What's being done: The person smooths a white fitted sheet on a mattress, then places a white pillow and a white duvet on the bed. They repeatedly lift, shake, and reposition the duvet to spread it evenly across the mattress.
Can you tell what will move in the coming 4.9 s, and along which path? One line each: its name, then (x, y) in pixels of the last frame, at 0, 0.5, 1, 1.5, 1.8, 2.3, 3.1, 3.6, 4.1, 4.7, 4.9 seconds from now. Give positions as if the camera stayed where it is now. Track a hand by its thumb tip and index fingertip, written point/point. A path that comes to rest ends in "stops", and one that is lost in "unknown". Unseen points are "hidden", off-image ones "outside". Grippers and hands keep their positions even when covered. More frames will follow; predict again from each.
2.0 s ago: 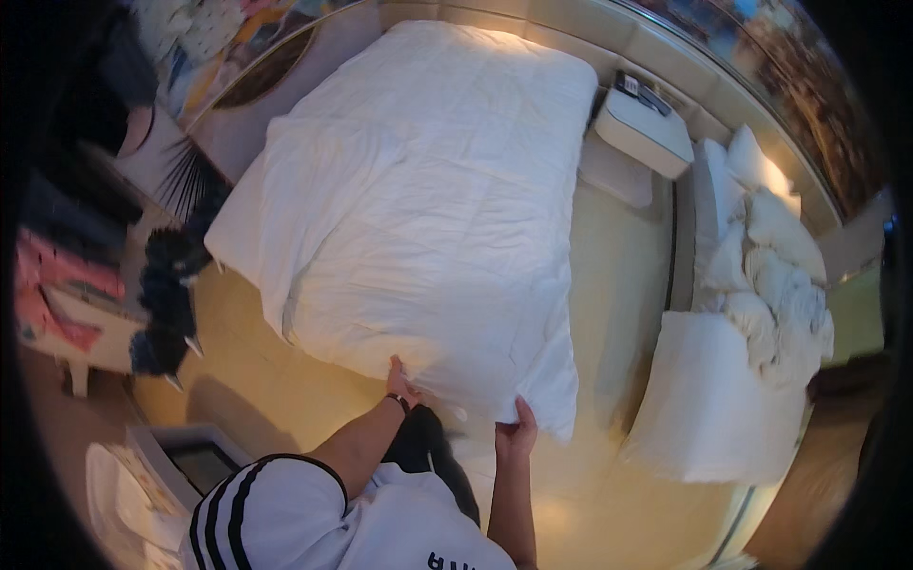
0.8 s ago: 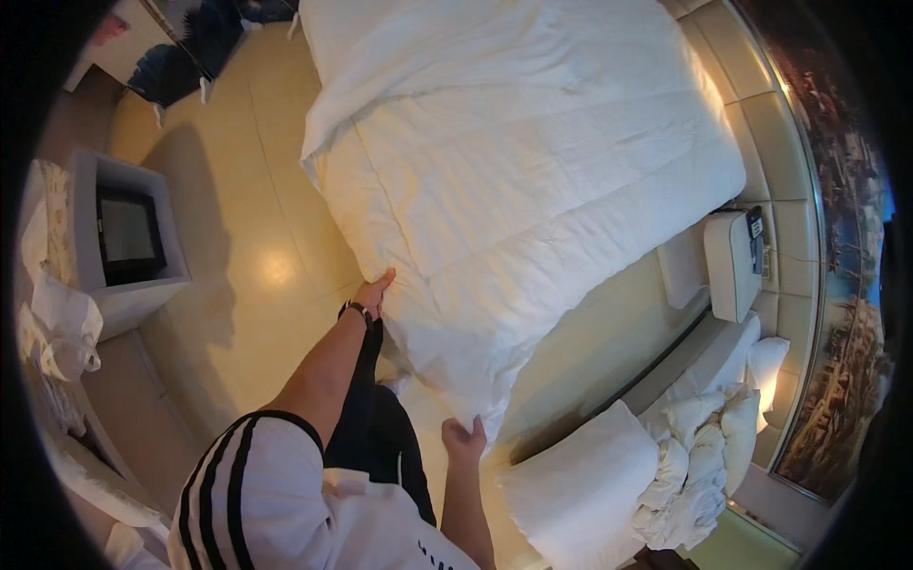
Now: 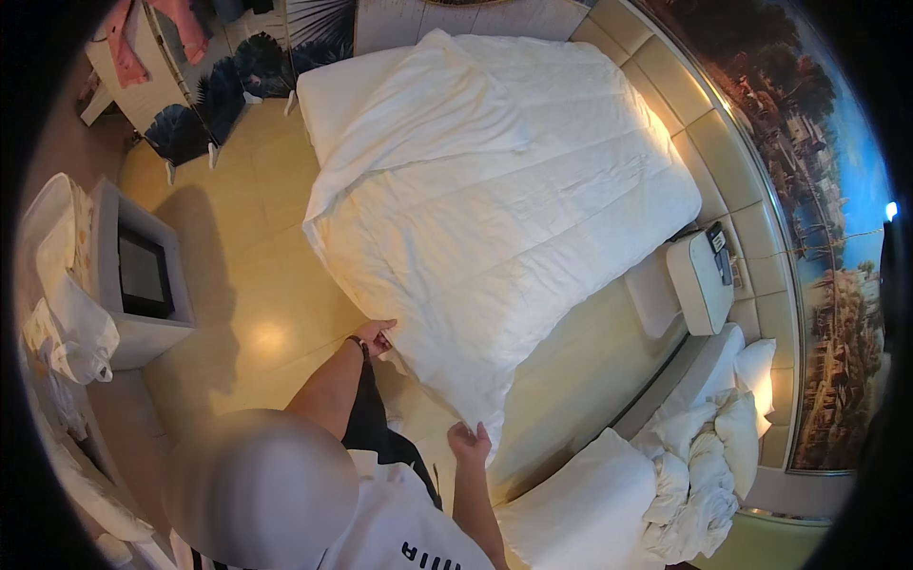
white quilted duvet: (492, 199) (492, 211) (505, 231) (540, 238) (544, 245) (561, 226) (549, 193) (536, 168) (540, 152) (496, 166) (486, 173)
left hand: (400, 319)/(402, 323) (412, 321)/(415, 329) (412, 364)/(417, 371) (409, 351)/(413, 354) (409, 357)/(405, 356) (467, 384)/(479, 374) (478, 336)/(491, 325) (418, 296)/(421, 286) (393, 262)/(396, 258) (392, 198)/(383, 191) (383, 210)/(368, 198)
right hand: (483, 428)/(475, 421) (474, 437)/(473, 426) (420, 428)/(412, 419) (446, 407)/(448, 404) (482, 437)/(484, 438) (511, 412)/(511, 409) (640, 350)/(636, 346) (677, 234)/(666, 239) (667, 148)/(656, 155) (565, 128)/(566, 137) (556, 150)/(557, 157)

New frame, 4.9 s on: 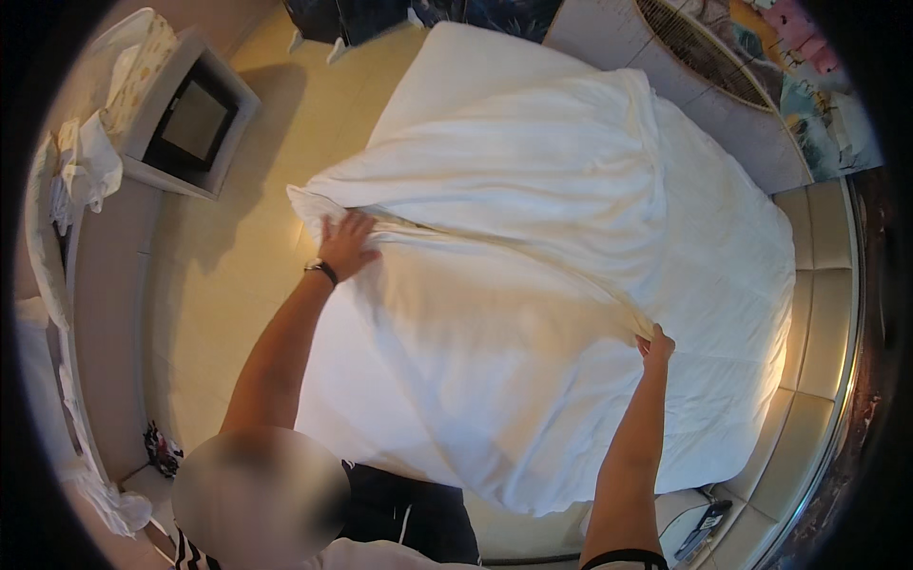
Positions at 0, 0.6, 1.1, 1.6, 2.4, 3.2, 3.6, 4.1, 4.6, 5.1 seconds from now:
white quilted duvet: (564, 278) (566, 285) (594, 322) (624, 351) (613, 394) (660, 385) (658, 348) (661, 311) (651, 318) (681, 329)
left hand: (379, 251)/(375, 222) (408, 242)/(400, 221) (439, 308)/(437, 274) (436, 463)/(436, 445) (491, 467)/(485, 461) (510, 478)/(514, 478) (533, 462)/(532, 463) (561, 370)/(558, 365) (557, 382)/(544, 361) (555, 377)/(553, 354)
right hand: (657, 325)/(650, 333) (600, 299)/(628, 298) (503, 432)/(520, 416) (505, 513)/(506, 515) (528, 500)/(522, 502) (592, 540)/(599, 534) (662, 534)/(671, 529) (717, 364)/(725, 349) (641, 421)/(637, 409) (643, 493)/(640, 485)

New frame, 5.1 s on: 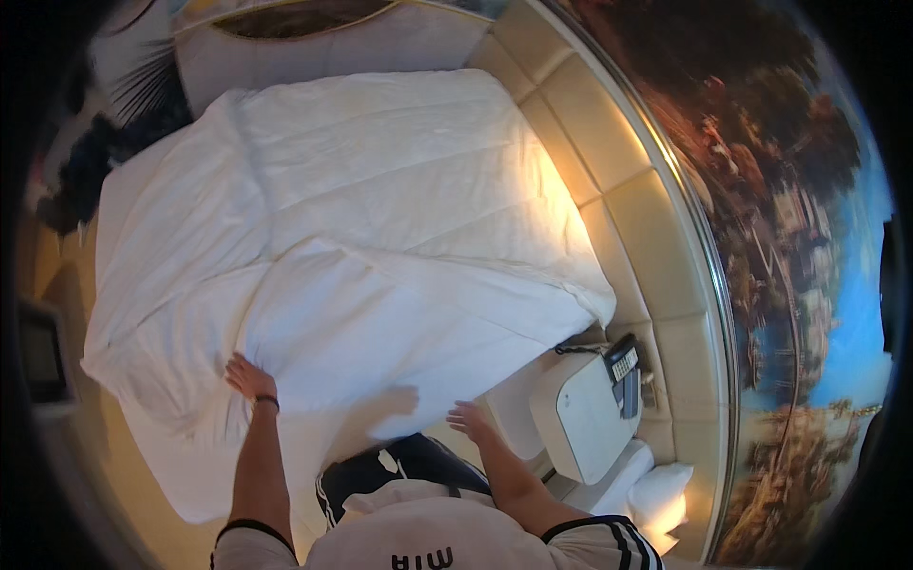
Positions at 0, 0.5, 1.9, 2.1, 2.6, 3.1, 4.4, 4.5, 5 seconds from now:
white quilted duvet: (357, 249) (408, 245) (497, 223) (499, 213) (460, 208) (451, 196) (355, 239) (361, 241) (338, 235)
left hand: (256, 369)/(237, 354) (384, 396)/(375, 379) (495, 280)/(492, 271) (482, 233)/(479, 228) (439, 227)/(433, 225) (466, 210)/(462, 189) (310, 259)/(295, 256) (344, 259)/(322, 255) (339, 331)/(318, 324)
right hand: (456, 406)/(455, 400) (492, 370)/(486, 371) (616, 285)/(617, 287) (615, 215)/(619, 218) (569, 237)/(587, 239) (566, 223)/(571, 214) (462, 205)/(463, 197) (450, 213)/(453, 199) (497, 244)/(496, 228)

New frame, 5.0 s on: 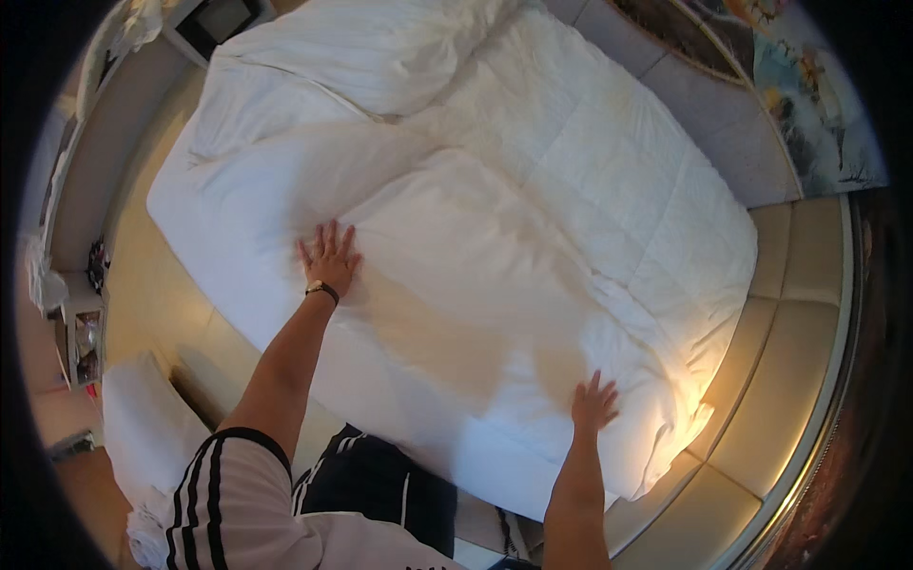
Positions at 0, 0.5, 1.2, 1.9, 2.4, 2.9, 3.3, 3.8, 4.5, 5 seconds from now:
white quilted duvet: (478, 221) (478, 221) (478, 221) (402, 160) (395, 146) (445, 157) stops
left hand: (358, 257)/(352, 230) (424, 391)/(423, 365) (224, 342)/(234, 338) (158, 268)/(163, 265) (172, 180)/(179, 179) (160, 119)/(163, 120) (178, 79)/(183, 79) (229, 10)/(234, 12) outside outside
right hand: (580, 384)/(600, 371) (489, 415)/(506, 393) (358, 356)/(363, 349) (241, 191)/(242, 176) (231, 198)/(235, 197) (174, 173)/(182, 170) (196, 75)/(201, 73) (258, 52)/(272, 50) (271, 37)/(274, 44) (336, 25)/(339, 32)

